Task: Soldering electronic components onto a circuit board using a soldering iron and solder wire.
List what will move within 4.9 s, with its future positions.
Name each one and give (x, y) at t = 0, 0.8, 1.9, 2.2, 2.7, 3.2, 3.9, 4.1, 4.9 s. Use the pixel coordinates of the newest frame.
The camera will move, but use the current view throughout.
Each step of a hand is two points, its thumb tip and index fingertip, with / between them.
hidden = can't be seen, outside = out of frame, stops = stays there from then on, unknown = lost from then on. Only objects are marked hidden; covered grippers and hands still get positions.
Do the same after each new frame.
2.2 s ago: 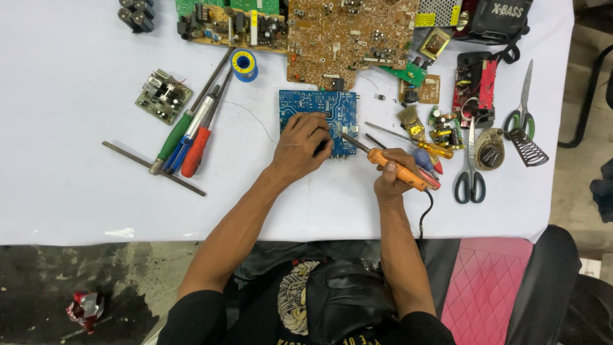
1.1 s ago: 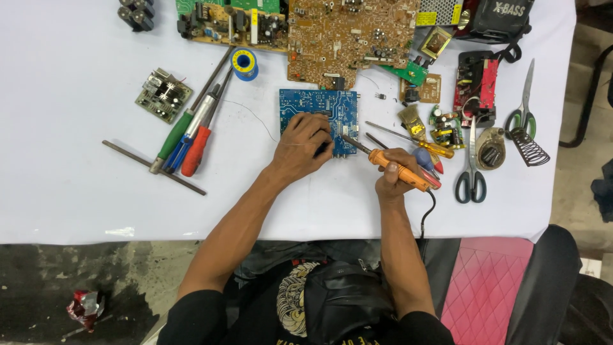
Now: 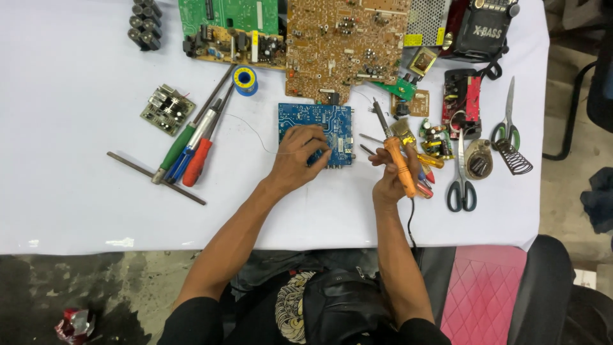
orange soldering iron: (396, 153) (354, 142) (391, 122) (386, 134) (387, 143) (390, 143) (387, 145) stops
thin solder wire strand: (271, 152) (275, 146) (277, 141) (278, 140) (279, 137) stops
left hand: (330, 151)/(326, 150) (333, 145)/(333, 144) (336, 120)/(336, 119) (336, 120)/(335, 119) (335, 122)/(335, 119) (334, 119)/(333, 116) (334, 120)/(333, 118) (332, 120)/(332, 119) (330, 122)/(328, 122)
right hand: (390, 165)/(404, 145) (336, 149)/(340, 146) (390, 128)/(392, 109) (389, 132)/(381, 126) (394, 147)/(388, 138) (401, 145)/(392, 141) (396, 146)/(389, 142) (396, 148)/(389, 143) (390, 149)/(385, 145)

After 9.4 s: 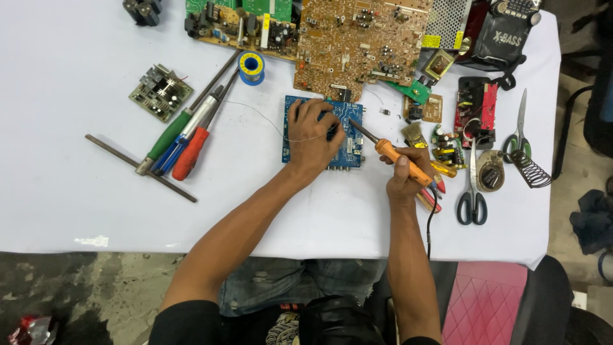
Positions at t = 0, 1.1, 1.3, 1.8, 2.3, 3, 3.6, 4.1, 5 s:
orange soldering iron: (392, 153) (396, 155) (397, 156) (388, 135) (397, 157) (390, 161) stops
right hand: (401, 157)/(394, 152) (404, 157)/(398, 153) (405, 158)/(398, 153) (399, 141)/(394, 130) (413, 159)/(404, 153) (403, 161)/(395, 158) stops

